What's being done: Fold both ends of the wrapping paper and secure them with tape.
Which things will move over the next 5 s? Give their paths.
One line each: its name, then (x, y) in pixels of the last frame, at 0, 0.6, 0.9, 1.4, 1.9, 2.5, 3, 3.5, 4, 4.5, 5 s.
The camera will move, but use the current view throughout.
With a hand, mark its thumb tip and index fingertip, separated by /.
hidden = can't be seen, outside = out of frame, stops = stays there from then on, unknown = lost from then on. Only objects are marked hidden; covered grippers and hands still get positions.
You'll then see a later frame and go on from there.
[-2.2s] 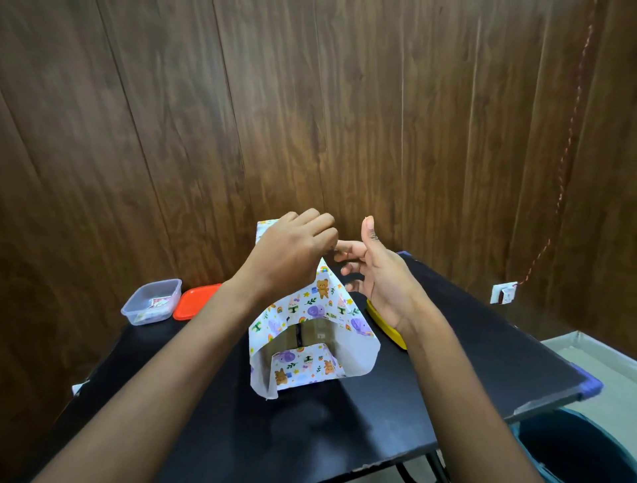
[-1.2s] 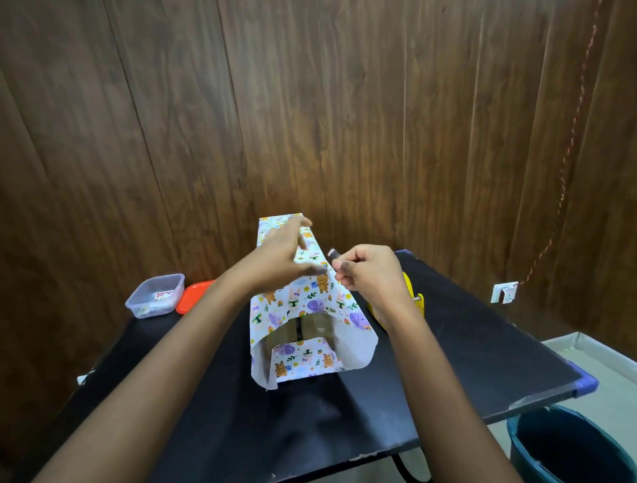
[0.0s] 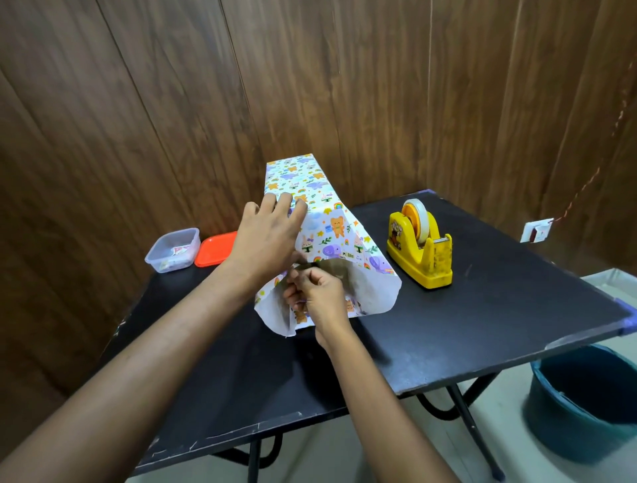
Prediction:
box in patterned wrapping paper: (313, 224) (313, 224) (312, 224) (309, 226) (306, 228) (312, 247) (306, 255) stops
left hand: (300, 259)/(290, 207) (299, 262)/(291, 208) (307, 251)/(299, 199) (310, 250)/(302, 195) (293, 261)/(282, 201) (302, 289)/(261, 285) (294, 298)/(249, 279) (279, 283)/(280, 283) (255, 285)/(267, 287) (259, 285)/(261, 285) (257, 284)/(260, 284)
right hand: (292, 272)/(290, 286) (292, 264)/(295, 291) (299, 271)/(306, 299) (364, 219)/(367, 240) (337, 274)/(345, 288) (365, 234)/(371, 241) (346, 244)/(371, 257) (366, 257)/(367, 262) (368, 250)/(366, 259) (364, 258)/(361, 266) (362, 252)/(365, 267)

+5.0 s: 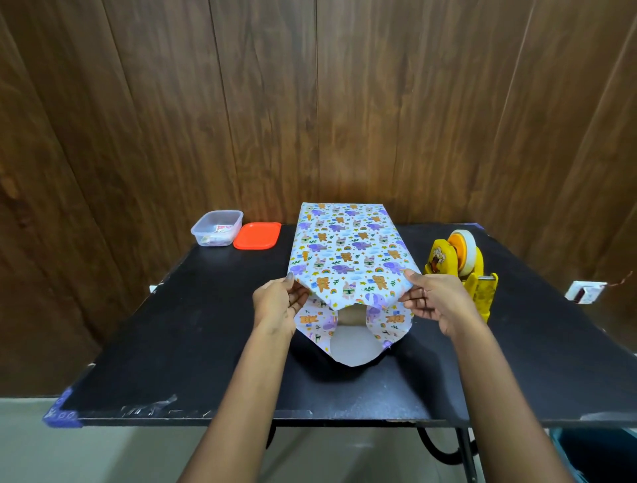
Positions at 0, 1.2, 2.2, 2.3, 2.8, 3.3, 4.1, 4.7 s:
left hand: (295, 278)/(298, 278) (286, 281)/(300, 268) (287, 283)/(296, 274) (288, 280)/(292, 280) (287, 282)/(290, 280) (306, 275)/(306, 283) (315, 291)/(311, 294) (298, 275)/(303, 281)
right hand: (404, 271)/(404, 286) (305, 267)/(303, 266) (301, 267)/(311, 277) (309, 270)/(315, 284) (413, 261)/(411, 272) (401, 274)/(400, 281) (401, 278)/(396, 292) (405, 270)/(400, 279)

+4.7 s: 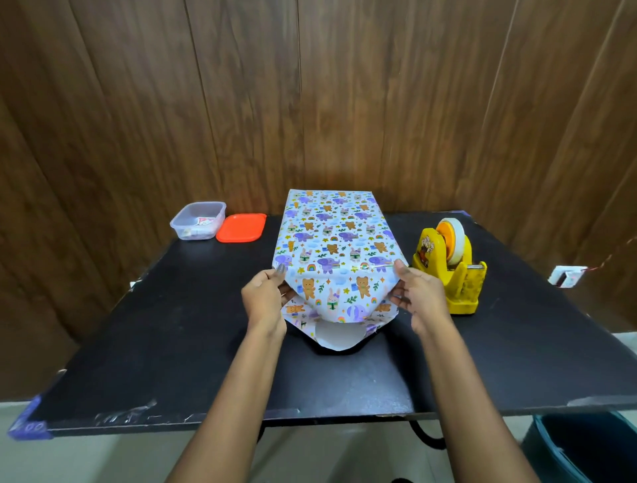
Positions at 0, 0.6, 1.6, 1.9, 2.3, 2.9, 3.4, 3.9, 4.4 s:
piece of clear tape: hidden hidden hidden hidden hidden hidden (476, 268) (473, 274) (350, 284)
left hand: (283, 269)/(288, 275) (287, 278)/(286, 274) (309, 291)/(328, 245) (307, 290)/(329, 247) (313, 288)/(352, 250) stops
right hand: (394, 261)/(389, 270) (371, 289)/(375, 292) (371, 278)/(373, 289) (369, 276)/(387, 283) (376, 275)/(388, 287) (460, 254)/(470, 254) (471, 264)/(467, 281) (466, 273)/(461, 280) (357, 288)/(346, 293)

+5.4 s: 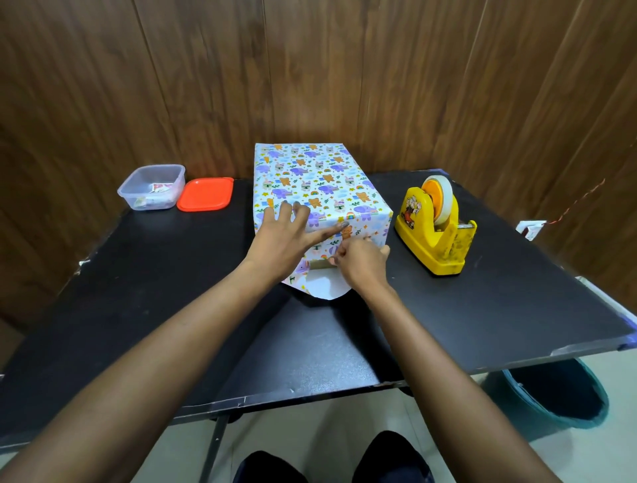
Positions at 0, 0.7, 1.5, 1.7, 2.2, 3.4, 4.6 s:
left hand: (296, 252)/(342, 216) (305, 255)/(342, 217) (307, 251)/(340, 214) (308, 253)/(341, 213) (310, 258)/(331, 198) (290, 214)/(276, 197) (260, 214)/(270, 208)
right hand: (338, 251)/(337, 259) (339, 253)/(343, 261) (341, 255)/(360, 257) (346, 259)/(362, 263) (349, 249)/(372, 262) (384, 265)/(369, 262) (394, 230)/(375, 230)

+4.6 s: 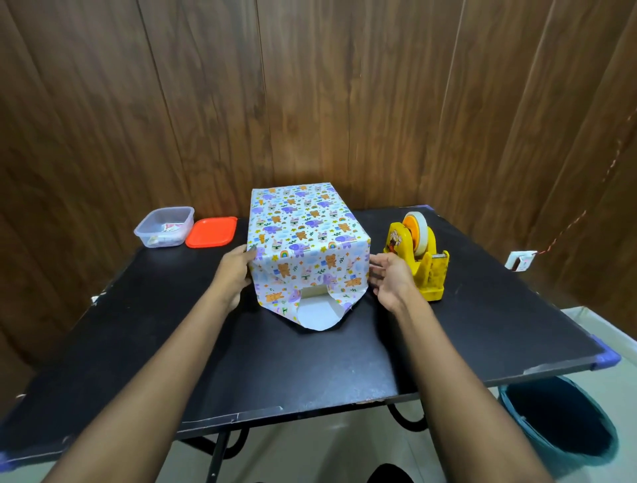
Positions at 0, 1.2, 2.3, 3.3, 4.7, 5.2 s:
box in patterned wrapping paper: (306, 237) (270, 255) (311, 250) (311, 247) stops
left hand: (257, 248)/(266, 243) (220, 280)/(257, 289) (264, 246)/(269, 253) (276, 278)/(283, 283) (286, 291)/(284, 291) (295, 297)/(288, 310)
right hand: (376, 260)/(359, 260) (309, 246)/(308, 264) (362, 244)/(359, 253) (365, 264)/(361, 273) (353, 283)/(359, 289) (347, 288)/(352, 295)

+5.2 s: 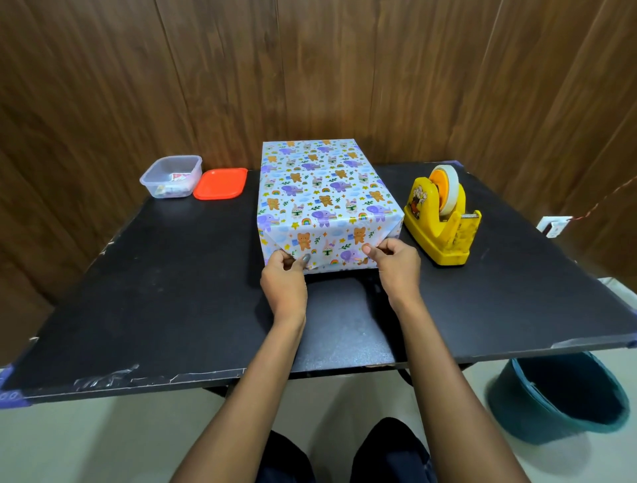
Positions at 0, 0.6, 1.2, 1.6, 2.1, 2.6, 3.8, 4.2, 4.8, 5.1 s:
box in patterned wrapping paper: (323, 198) (323, 198) (333, 190) stops
piece of clear tape: hidden hidden hidden hidden hidden hidden (454, 240) (377, 239) (375, 237) hidden
left hand: (305, 254)/(298, 267) (298, 254)/(302, 271) (326, 243)/(301, 205) (321, 248)/(328, 199) (331, 239)/(337, 190) (333, 240)/(338, 190) (317, 260)/(324, 208) (323, 247)/(360, 202) (330, 244)/(352, 189) (328, 246)/(351, 188)
right hand: (362, 247)/(367, 255) (360, 253)/(373, 263) (364, 242)/(378, 256) (365, 237)/(374, 253) (405, 204)/(410, 220) (448, 206)/(466, 209) (452, 235)/(447, 243) (379, 239)/(376, 245) (370, 230)/(391, 245) (395, 237)/(410, 254)

